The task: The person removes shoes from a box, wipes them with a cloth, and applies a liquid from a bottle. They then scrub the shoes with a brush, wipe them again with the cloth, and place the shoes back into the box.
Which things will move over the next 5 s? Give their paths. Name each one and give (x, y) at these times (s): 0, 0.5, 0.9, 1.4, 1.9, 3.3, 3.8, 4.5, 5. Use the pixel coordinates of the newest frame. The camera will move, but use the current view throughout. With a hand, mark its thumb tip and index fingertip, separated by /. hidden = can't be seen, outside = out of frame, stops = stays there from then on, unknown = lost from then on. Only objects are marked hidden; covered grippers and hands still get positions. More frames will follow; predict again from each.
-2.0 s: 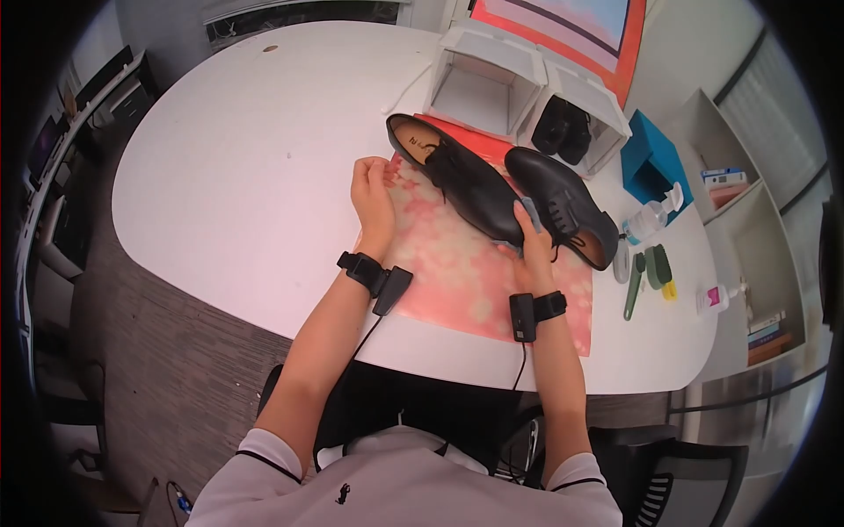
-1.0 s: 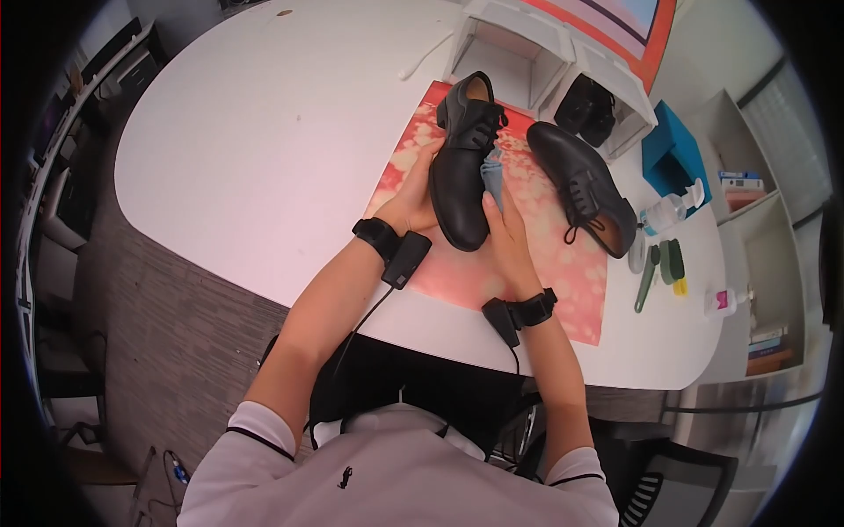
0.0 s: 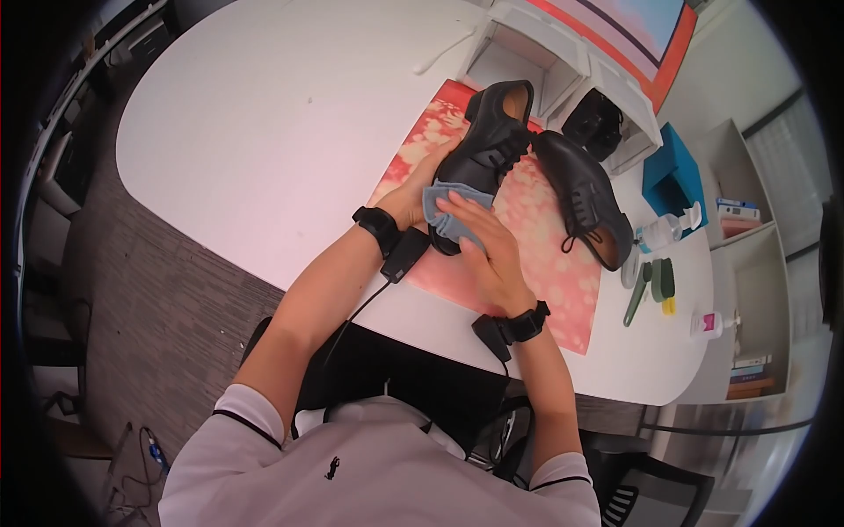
black leather shoe: (480, 159) (476, 160) (478, 162) (485, 146) (451, 146) (464, 151) stops
blue-grey cloth: (454, 211) (463, 214) (479, 184) (500, 205) (531, 210) (548, 194) (527, 177) (514, 173) (526, 171)
left hand: (452, 138)/(481, 162) (449, 135)/(478, 157) (457, 132)/(486, 158) (456, 132)/(483, 151) (414, 105)/(436, 129) (415, 111)/(405, 120) stops
right hand: (460, 244)/(446, 206) (472, 239)/(458, 207) (476, 216)/(477, 177) (470, 228)/(497, 179) (502, 234)/(514, 193) (529, 204)/(559, 180) (508, 196)/(530, 163) (487, 184)/(522, 153) (497, 171)/(512, 154)

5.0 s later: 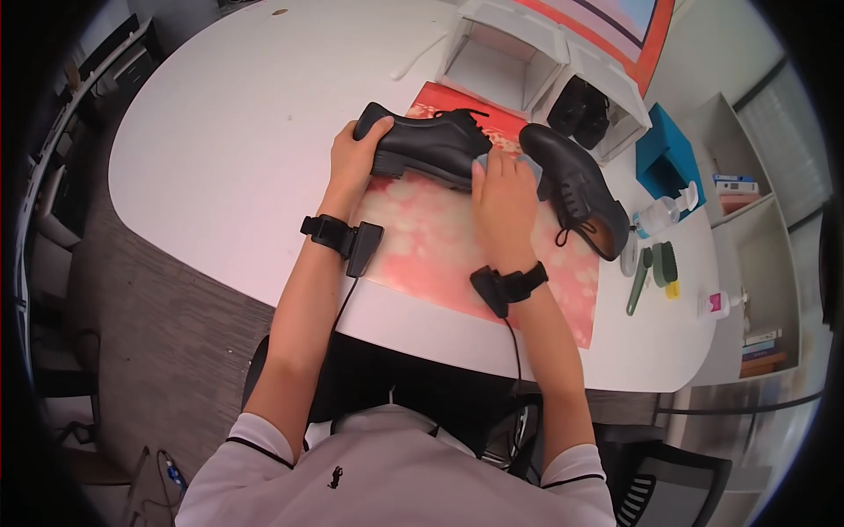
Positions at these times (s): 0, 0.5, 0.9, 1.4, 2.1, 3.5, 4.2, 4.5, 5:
black leather shoe: (443, 150) (445, 153) (440, 148) (457, 153) (460, 157) (429, 146) (428, 140) stops
blue-grey cloth: (508, 167) (556, 185) (481, 156) (429, 140) (441, 143) (452, 127) (434, 154) (423, 192) (415, 186)
left hand: (388, 117)/(381, 129) (387, 116)/(381, 130) (380, 111)/(379, 130) (368, 112)/(375, 132) (374, 113)/(380, 142) (416, 159)/(427, 155) (412, 148)/(428, 149) (405, 146)/(423, 151) (407, 150)/(418, 155)
right hand: (478, 170)/(492, 151) (559, 188)/(552, 176) (449, 171)/(484, 130) (417, 181)/(421, 126) (419, 180)/(432, 129) (441, 154)/(450, 123) (433, 187)/(433, 147) (425, 238)/(402, 194) (417, 221)/(394, 182)

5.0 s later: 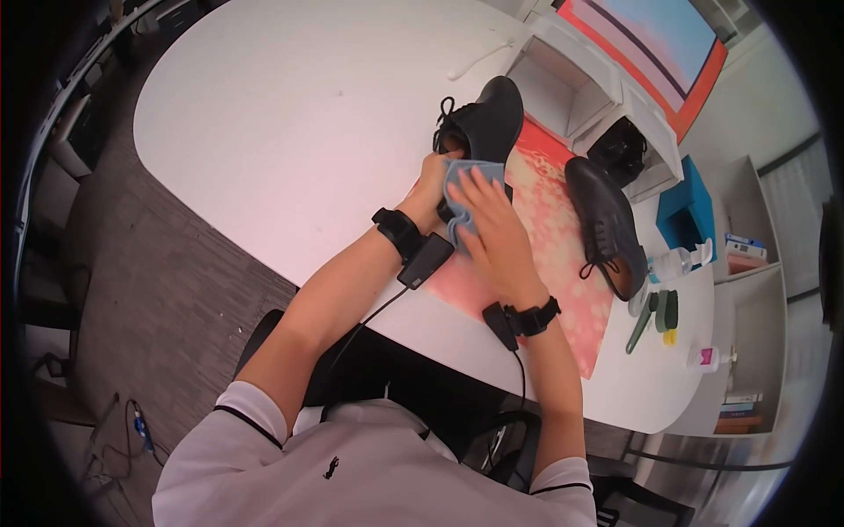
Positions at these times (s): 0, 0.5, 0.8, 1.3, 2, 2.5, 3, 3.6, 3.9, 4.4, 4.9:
black leather shoe: (480, 144) (479, 153) (486, 148) (494, 158) (511, 179) (503, 186) stops
blue-grey cloth: (471, 194) (517, 235) (485, 198) (513, 226) (498, 246) (529, 226) (497, 224) (505, 224) (487, 230) stops
left hand: (457, 153)/(467, 161) (457, 149)/(477, 151) (459, 150)/(474, 162) (470, 147)/(483, 154) (503, 164)/(481, 186) (499, 173)/(477, 193) (487, 175)/(476, 192) stops
right hand: (465, 228)/(452, 185) (519, 242)/(520, 211) (476, 233)/(471, 197) (522, 225)/(526, 204) (519, 225)/(519, 217) (526, 231)/(535, 219) (495, 224)/(495, 202) (509, 216)/(510, 202) (483, 215)/(484, 198) (492, 217)/(490, 198) (487, 222)/(487, 201)

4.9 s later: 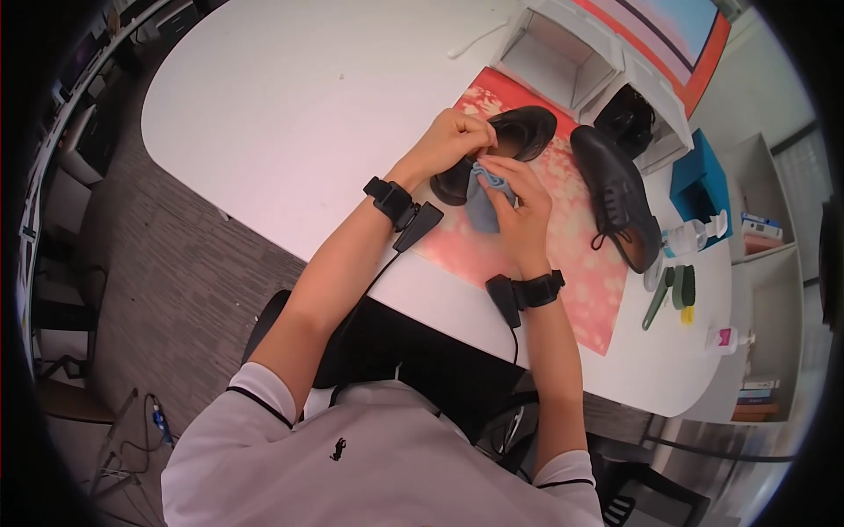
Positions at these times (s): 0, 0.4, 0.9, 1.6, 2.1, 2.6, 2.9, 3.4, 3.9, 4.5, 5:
black leather shoe: (496, 149) (493, 148) (495, 148) (510, 149) (495, 155) (526, 146) (515, 110) (510, 126) stops
blue-grey cloth: (488, 194) (482, 191) (494, 197) (498, 214) (513, 201) (540, 203) (553, 188) (555, 171) (554, 171) (564, 175) (525, 177)
left hand: (486, 140)/(480, 156) (476, 107)/(485, 110) (475, 127)/(481, 125) (486, 135)/(489, 126) (469, 129)/(470, 132) (501, 121)/(529, 140) (501, 105)/(530, 118) (513, 135)/(528, 151) (513, 139)/(527, 155) stops
right hand: (487, 186)/(485, 164) (477, 177)/(476, 158) (493, 165)/(500, 170) (488, 178)/(511, 189) (488, 177)/(515, 165) (545, 167)/(553, 165) (577, 176)/(587, 160) (550, 179)/(551, 153) (548, 177)/(548, 153) (557, 184)/(562, 158) (525, 190)/(523, 160)

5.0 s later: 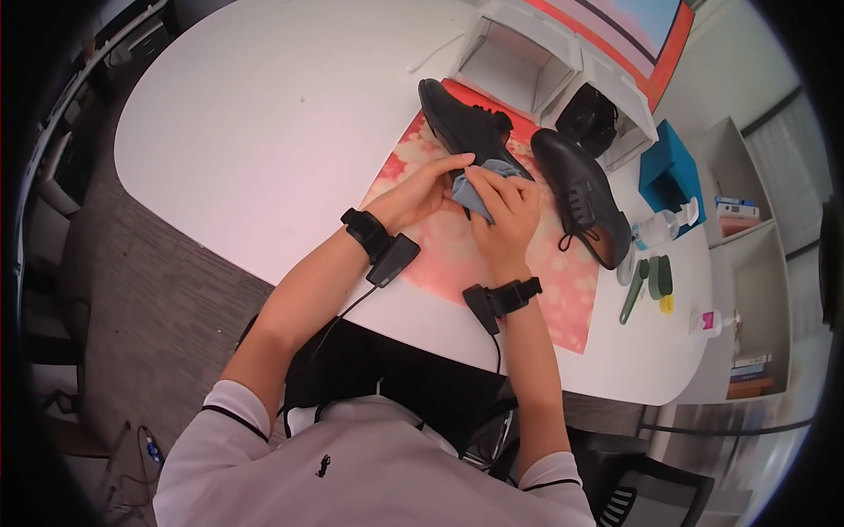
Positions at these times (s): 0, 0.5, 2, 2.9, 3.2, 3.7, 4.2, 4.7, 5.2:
black leather shoe: (472, 138) (466, 131) (422, 138) stops
black leather shoe: (582, 196) (582, 196) (578, 192) (488, 179) (496, 200) (483, 196) (489, 203) (488, 198) (486, 189)
blue-grey cloth: (483, 188) (493, 214) (618, 228) (528, 251) (558, 229) (528, 204) (544, 194) (540, 197) (506, 205)
left hand: (468, 155)/(484, 169) (442, 127)/(466, 141) (500, 218)/(508, 219) (477, 151)/(497, 163) (488, 164)/(515, 182) (483, 156)/(517, 179) (512, 232)/(518, 219) (505, 208)/(516, 207) (480, 161)/(511, 184)
right hand: (484, 201)/(479, 172) (521, 173)/(506, 171) (606, 237)/(625, 231) (525, 215)/(516, 229) (572, 215)/(563, 203) (522, 216)/(527, 188) (537, 210)/(543, 180) (535, 209)/(537, 179) (458, 248)/(515, 183)

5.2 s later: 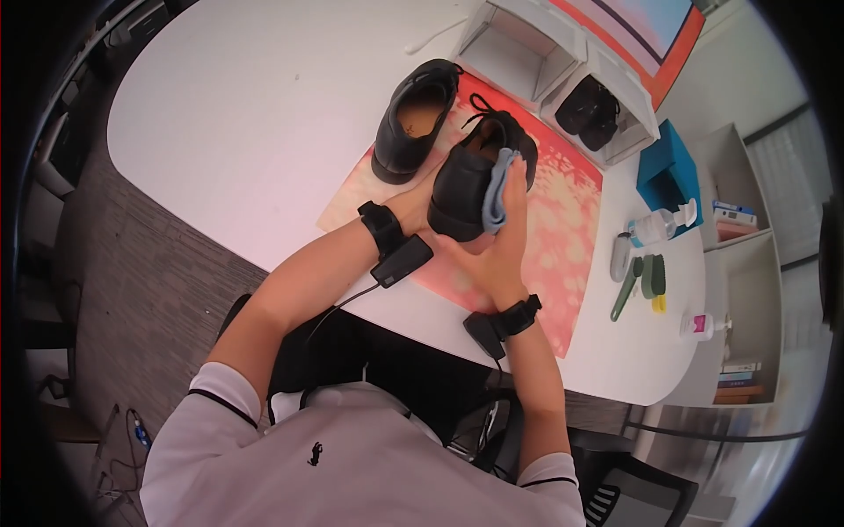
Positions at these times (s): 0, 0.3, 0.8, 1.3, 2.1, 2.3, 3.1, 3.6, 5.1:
black leather shoe: (479, 174) (499, 167) (495, 160) (492, 161) (496, 171) (496, 148) (515, 158) (517, 169) (515, 193)
blue-grey cloth: (498, 190) (529, 190) (480, 182) (488, 176) (518, 184) (510, 188) (510, 186) (523, 183) (542, 167)
left hand: (474, 144)/(505, 169) (474, 142)/(509, 161) (465, 144)/(498, 161) (469, 142)/(501, 156) (483, 143)/(511, 158) (479, 142)/(503, 156) (494, 176)/(494, 139) (495, 186)/(503, 148) (501, 196)/(515, 165)
right hand: (446, 232)/(508, 167) (463, 224)/(535, 166) (470, 214)/(480, 174) (482, 209)/(484, 173) (510, 212)/(516, 178) (506, 214)/(503, 187) (501, 206)/(501, 181) (509, 204)/(508, 179) (533, 190)/(532, 163)

